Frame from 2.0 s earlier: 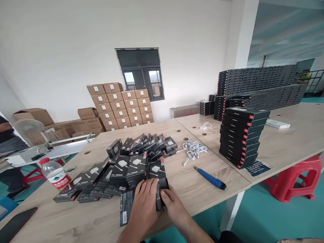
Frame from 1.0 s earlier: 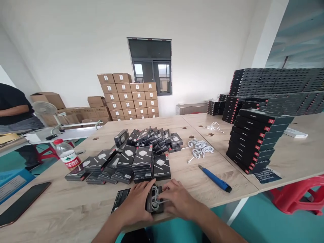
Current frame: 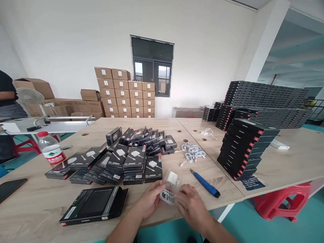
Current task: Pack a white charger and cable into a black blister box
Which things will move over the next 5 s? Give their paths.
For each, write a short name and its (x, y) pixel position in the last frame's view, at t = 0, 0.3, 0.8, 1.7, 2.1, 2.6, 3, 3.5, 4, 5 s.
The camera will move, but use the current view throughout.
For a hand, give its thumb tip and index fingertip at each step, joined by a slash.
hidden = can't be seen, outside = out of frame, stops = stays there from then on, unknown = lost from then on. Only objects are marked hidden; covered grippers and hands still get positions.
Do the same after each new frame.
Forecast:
black window box: (94, 205) (94, 205) (94, 205) (94, 205) (94, 205) (94, 205) (94, 205) (100, 203) (113, 204) (135, 194)
clear tray with white charger: (170, 187) (166, 185) (166, 184) (160, 190) (160, 191) (160, 194) (161, 200) (169, 198) (149, 179) (157, 186)
coiled white cable: (167, 196) (163, 195) (164, 196) (171, 193) (165, 204) (182, 189) hidden hidden hidden hidden
left hand: (167, 184)/(168, 183) (161, 186)/(163, 181) (162, 187)/(162, 181) (162, 194)/(164, 183) (161, 195)/(163, 183) (159, 199)/(163, 182) (162, 198)/(165, 188) (111, 218)/(119, 199) (121, 218)/(131, 182) (151, 208)/(151, 171)
right hand: (178, 200)/(173, 199) (165, 205)/(165, 203) (169, 204)/(166, 203) (172, 193)/(167, 185) (165, 198)/(160, 180) (170, 181)/(165, 174) (175, 163)/(176, 155) (180, 184)/(177, 181) (167, 181)/(169, 171) (155, 193)/(151, 190)

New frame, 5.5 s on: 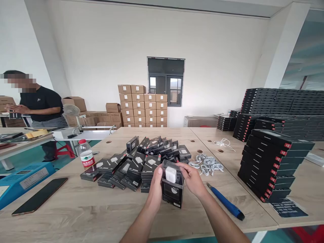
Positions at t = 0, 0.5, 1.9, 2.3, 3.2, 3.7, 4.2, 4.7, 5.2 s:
black window box: (172, 191) (177, 191) (177, 199) (180, 192) (269, 131) (280, 131) stops
clear tray with white charger: (172, 175) (175, 191) (176, 199) (179, 189) hidden hidden hidden hidden hidden
blue utility knife: (226, 202) (226, 202) (226, 202) (226, 202) (221, 196) (219, 194) (221, 188) (201, 203) (190, 210)
black charger box: (169, 174) (169, 174) (169, 174) (169, 174) (169, 174) (168, 172) (181, 178) (175, 188) (174, 190)
left hand: (163, 168)/(164, 164) (173, 175)/(172, 170) (168, 187)/(175, 189) (168, 184)/(170, 180) unknown
right hand: (179, 167)/(174, 165) (191, 171)/(190, 171) (181, 188)/(180, 189) (187, 191)/(185, 178) (272, 126)/(282, 121) (219, 197)/(221, 194) (223, 191)/(224, 188) (204, 207)/(200, 197) (196, 216)/(191, 204)

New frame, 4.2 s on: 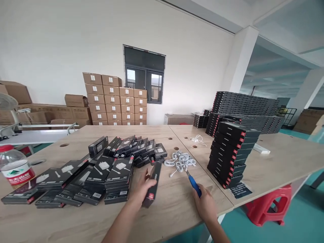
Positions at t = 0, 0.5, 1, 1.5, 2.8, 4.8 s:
blue utility knife: (194, 184) (172, 206) (160, 216) (160, 214) (151, 217) hidden
black charger box: (152, 184) (139, 201) (135, 203) (135, 203) (135, 209) outside
left hand: (156, 181)/(151, 171) (138, 189)/(144, 190) (139, 189)/(147, 191) (142, 188)/(151, 191) (144, 201)/(142, 195) outside
right hand: (195, 188)/(196, 185) (176, 209)/(173, 199) (167, 222)/(163, 210) (166, 217)/(162, 206) (150, 223)/(149, 216) (169, 185)/(174, 194)

